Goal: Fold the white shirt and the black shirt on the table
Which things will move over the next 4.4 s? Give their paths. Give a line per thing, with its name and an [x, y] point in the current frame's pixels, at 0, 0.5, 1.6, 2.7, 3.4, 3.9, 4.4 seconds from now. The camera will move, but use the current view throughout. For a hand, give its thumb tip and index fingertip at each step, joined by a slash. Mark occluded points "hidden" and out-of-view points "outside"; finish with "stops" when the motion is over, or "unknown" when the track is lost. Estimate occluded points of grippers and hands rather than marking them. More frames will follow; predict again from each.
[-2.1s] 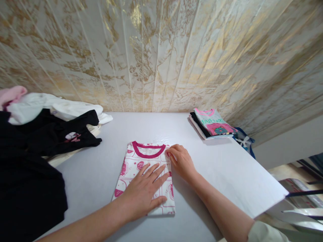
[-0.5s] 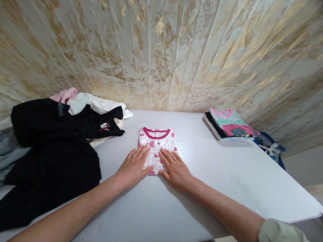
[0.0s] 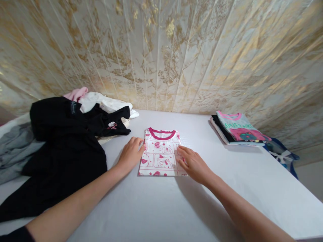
left hand: [145, 146]/[145, 144] [147, 142]/[144, 144] [147, 140]/[146, 141] [144, 140]/[146, 138] [146, 139]/[147, 138] stops
right hand: [177, 159]/[176, 149] [178, 149]/[176, 141] [178, 149]/[176, 141] [179, 149]/[177, 140] [182, 142]/[182, 144] [179, 138]/[180, 139] [180, 138]/[180, 138]

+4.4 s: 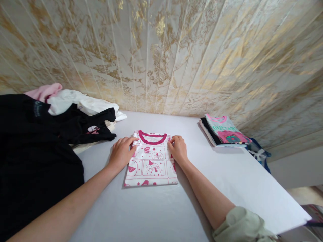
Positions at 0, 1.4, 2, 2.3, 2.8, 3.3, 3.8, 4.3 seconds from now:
left hand: [135, 146]/[137, 141] [160, 177]/[159, 157] [168, 215]/[169, 178] [159, 171]/[156, 156] [151, 160]/[150, 147] [146, 143]/[145, 135] [137, 143]/[131, 146] [142, 139]/[138, 138]
right hand: [171, 142]/[171, 143] [160, 149]/[162, 139] [160, 150]/[162, 139] [161, 148]/[161, 139] [154, 154]/[153, 141] [172, 142]/[170, 140] [169, 148]/[172, 149] [169, 146]/[170, 139]

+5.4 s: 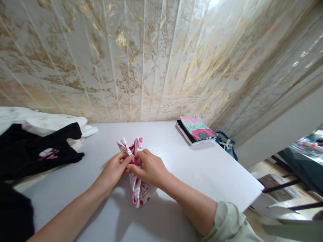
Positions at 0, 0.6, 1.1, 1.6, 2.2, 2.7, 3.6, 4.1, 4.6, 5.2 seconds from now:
white shirt with pink print: [139, 178] [179, 132] [203, 119] [199, 124] [197, 127] [197, 126] [197, 126] [196, 126] [199, 128] [199, 128]
left hand: [136, 155]/[133, 158] [124, 152]/[124, 157] [125, 153]/[125, 158] [125, 153]/[126, 159] [126, 153]/[126, 158] [126, 153]/[126, 159] [126, 154]/[126, 159] [126, 154]/[126, 159] [125, 155]/[128, 161] [123, 156]/[124, 164]
right hand: [129, 166]/[134, 162] [180, 127]/[179, 128] [203, 114]/[202, 114] [197, 116]/[199, 119] [211, 127]/[209, 127] [209, 123]/[210, 121] [194, 124]/[196, 124] [205, 125]/[202, 126] [177, 131]/[175, 125] [134, 167]/[126, 161]

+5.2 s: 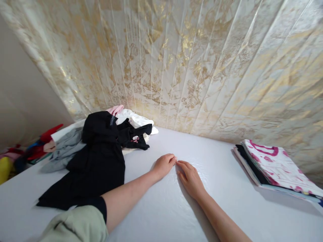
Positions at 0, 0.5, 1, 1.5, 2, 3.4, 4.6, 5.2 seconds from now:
black Pink Panther T-shirt: [133, 138] [131, 137] [159, 152] [179, 170] [189, 185] [176, 190] [163, 158] [174, 159]
left hand: [175, 159]/[174, 166] [136, 142]/[134, 139] [181, 168]/[183, 170] [179, 168]/[179, 164] [201, 230]/[206, 214] [166, 158]/[165, 160] unknown
right hand: [181, 173]/[176, 163] [182, 174]/[176, 167] [190, 163]/[182, 164] [206, 161]/[202, 157] [213, 165]/[212, 156] [190, 171]/[188, 160] [208, 135]/[206, 133] [198, 178]/[190, 164]

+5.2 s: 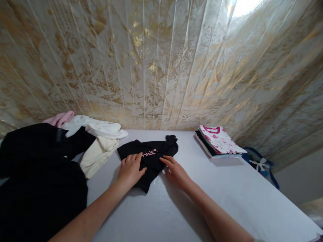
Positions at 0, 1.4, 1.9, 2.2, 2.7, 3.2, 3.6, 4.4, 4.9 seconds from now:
black Pink Panther T-shirt: [149, 159] [158, 187] [155, 188] [156, 186] [158, 185] [156, 185] [150, 192] [164, 178] [165, 176]
left hand: [143, 167]/[142, 156] [149, 167]/[150, 157] [126, 151]/[122, 147] [128, 152]/[126, 153] [122, 147]/[120, 143] [129, 150]/[128, 146] [147, 153]/[151, 150] [126, 143]/[127, 145] [140, 163]/[141, 162]
right hand: [169, 169]/[160, 158] [171, 156]/[172, 148] [181, 163]/[181, 156] [184, 154]/[185, 153] [189, 149]/[190, 147] [185, 150]/[184, 147] [145, 163]/[145, 163] [181, 149]/[183, 144] [176, 167]/[172, 163]

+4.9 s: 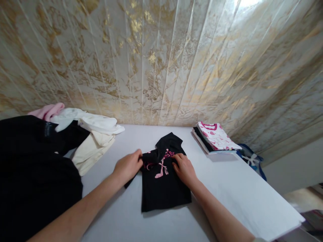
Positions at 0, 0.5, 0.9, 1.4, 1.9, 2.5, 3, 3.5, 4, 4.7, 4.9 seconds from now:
black Pink Panther T-shirt: [164, 171] [162, 169] [161, 168] [159, 165] [158, 168] [157, 175] [157, 172] [157, 171] [157, 171] [147, 160] [148, 162]
left hand: [139, 159]/[140, 158] [144, 162]/[145, 164] [139, 163]/[132, 164] [139, 148]/[136, 151] [138, 147]/[134, 150] [143, 157]/[143, 158] [139, 157]/[137, 150] [127, 149]/[132, 146] [129, 144]/[129, 142] [127, 135]/[127, 129] [118, 149]/[120, 146]
right hand: [175, 163]/[171, 159] [175, 163]/[171, 160] [185, 161]/[188, 162] [179, 159]/[178, 156] [185, 169]/[185, 174] [180, 151]/[175, 151] [180, 148]/[181, 146] [182, 148]/[184, 146] [182, 148]/[184, 147] [182, 144]/[183, 140] [180, 147]/[179, 142]

